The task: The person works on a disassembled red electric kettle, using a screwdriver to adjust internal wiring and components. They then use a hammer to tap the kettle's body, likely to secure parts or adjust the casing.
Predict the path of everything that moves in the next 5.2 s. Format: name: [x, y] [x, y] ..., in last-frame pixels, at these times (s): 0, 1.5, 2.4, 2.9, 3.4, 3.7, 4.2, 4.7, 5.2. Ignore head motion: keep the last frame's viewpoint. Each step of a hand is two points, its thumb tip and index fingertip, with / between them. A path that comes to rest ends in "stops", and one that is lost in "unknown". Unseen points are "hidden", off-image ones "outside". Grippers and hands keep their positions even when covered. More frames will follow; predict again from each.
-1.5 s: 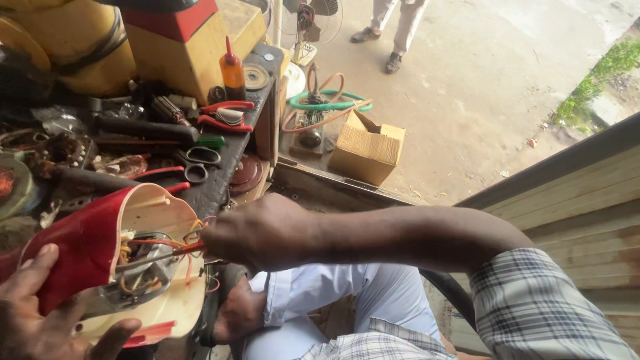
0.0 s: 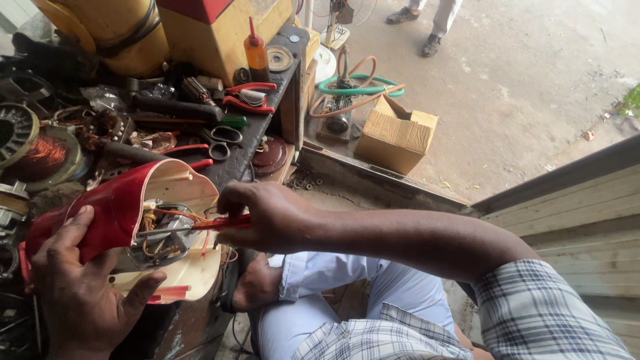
screwdriver with orange-red handle: [198, 227] [204, 214] [191, 224] [201, 220] [207, 207] [214, 204] [210, 198] [198, 208] [196, 215]
left hand: [161, 273]/[123, 248] [163, 256]/[137, 229] [106, 246]/[84, 214] [105, 210]/[86, 197] [117, 197]/[94, 191] [101, 202]/[90, 182] [98, 202]/[90, 181] [95, 204]/[81, 181] [93, 218]/[85, 190]
right hand: [224, 234]/[226, 215] [226, 214]/[226, 201] [238, 231]/[223, 211] [232, 224]/[231, 204] [235, 205]/[237, 199] [242, 210]/[240, 190] [237, 197]/[240, 183] [223, 206]/[225, 195] [227, 219]/[230, 208]

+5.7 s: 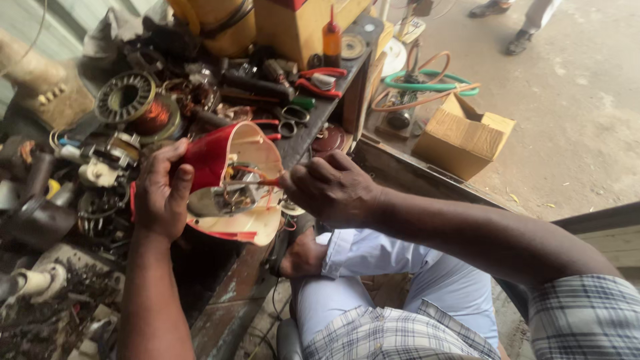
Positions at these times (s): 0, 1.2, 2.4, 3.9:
left hand: [189, 169]/[183, 145] [188, 172]/[184, 147] [181, 176]/[182, 153] [182, 180]/[180, 151]
right hand: [298, 195]/[287, 172] [301, 201]/[290, 179] [289, 198]/[279, 181] [293, 197]/[287, 187]

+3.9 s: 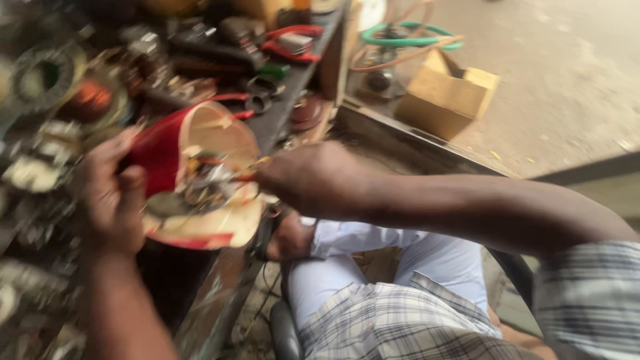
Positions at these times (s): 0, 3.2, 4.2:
red and cream appliance body with motor and wires: [190, 175] [185, 163] hidden
screwdriver with orange-red handle: [240, 178] [270, 142] [276, 143]
left hand: [136, 178]/[130, 140] [152, 143]/[149, 119] unknown
right hand: [273, 185]/[264, 174] [293, 145]/[304, 141] [289, 136]/[308, 146]

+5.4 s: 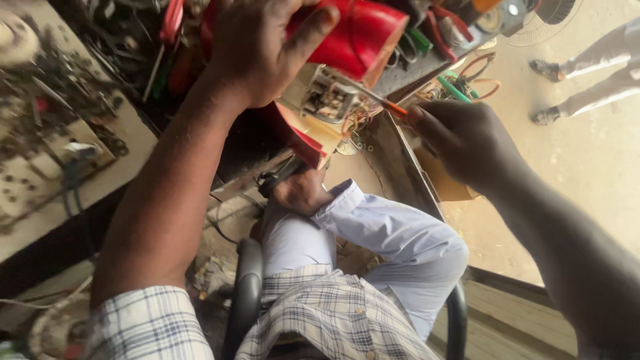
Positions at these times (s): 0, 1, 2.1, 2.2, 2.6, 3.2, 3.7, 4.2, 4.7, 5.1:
red and cream appliance body with motor and wires: [322, 68] hidden [298, 69] [296, 72] [290, 75] [297, 68] [303, 72] [300, 71] [294, 71] [290, 72]
screwdriver with orange-red handle: [390, 106] [388, 103] [469, 181] [461, 177] [448, 176] [451, 181] [448, 182] stops
right hand: [415, 118]/[415, 127] [408, 125]/[417, 106] [471, 180]/[453, 178] [464, 179]/[447, 179] [449, 180]/[435, 179] [448, 182]/[439, 178] [446, 182]/[438, 178] stops

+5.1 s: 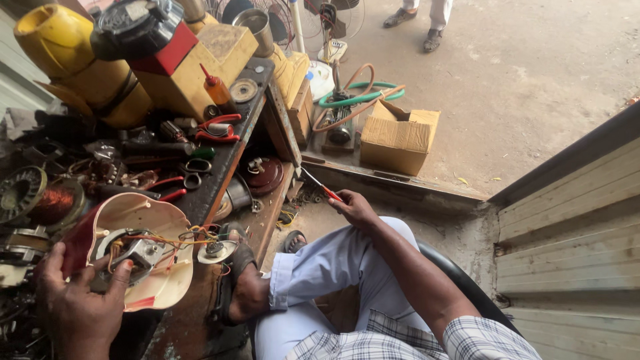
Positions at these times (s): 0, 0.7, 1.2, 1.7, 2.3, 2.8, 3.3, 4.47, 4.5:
screwdriver with orange-red handle: [326, 190] [324, 194] [270, 183] [228, 272] [296, 274] [306, 266] [350, 208] [337, 200] [352, 189]
left hand: [132, 262]/[105, 266] [130, 263]/[106, 265] [130, 263]/[109, 256] [132, 262]/[113, 258] [139, 257]/[116, 254] [142, 260]/[117, 254] [145, 265]/[116, 258] stops
right hand: [320, 195]/[322, 194] [317, 198]/[321, 197] [273, 190]/[268, 187] [258, 273]/[251, 266] [309, 278]/[308, 277] [322, 273]/[319, 272] [370, 223]/[353, 225] [355, 207]/[349, 209] [359, 196]/[352, 197]

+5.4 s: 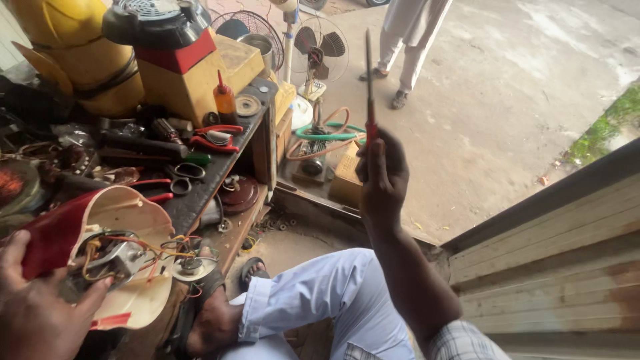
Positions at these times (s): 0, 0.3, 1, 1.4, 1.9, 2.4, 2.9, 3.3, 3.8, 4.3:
red and cream appliance body with motor and wires: [95, 255] [94, 256] [90, 269] [92, 267] [101, 277] [106, 284] [105, 282] [104, 283] [83, 277] [80, 266]
screwdriver with orange-red handle: [371, 115] [289, 228] [241, 318] [255, 300] [211, 307] [169, 311] [159, 311] [156, 312] [150, 314] [138, 313]
left hand: [104, 286]/[70, 269] [104, 285]/[80, 262] [92, 299]/[56, 257] [99, 298]/[30, 239] [99, 295]/[39, 282] [82, 306]/[64, 285] [79, 304]/[68, 280] [77, 303]/[69, 280] outside outside
right hand: [367, 153]/[361, 140] [306, 241]/[302, 232] [275, 326]/[263, 308] [289, 314]/[277, 295] [245, 313]/[234, 301] [203, 319]/[195, 302] [192, 318]/[186, 301] [189, 317]/[182, 300] [189, 322]/[170, 311] [192, 313]/[157, 305]

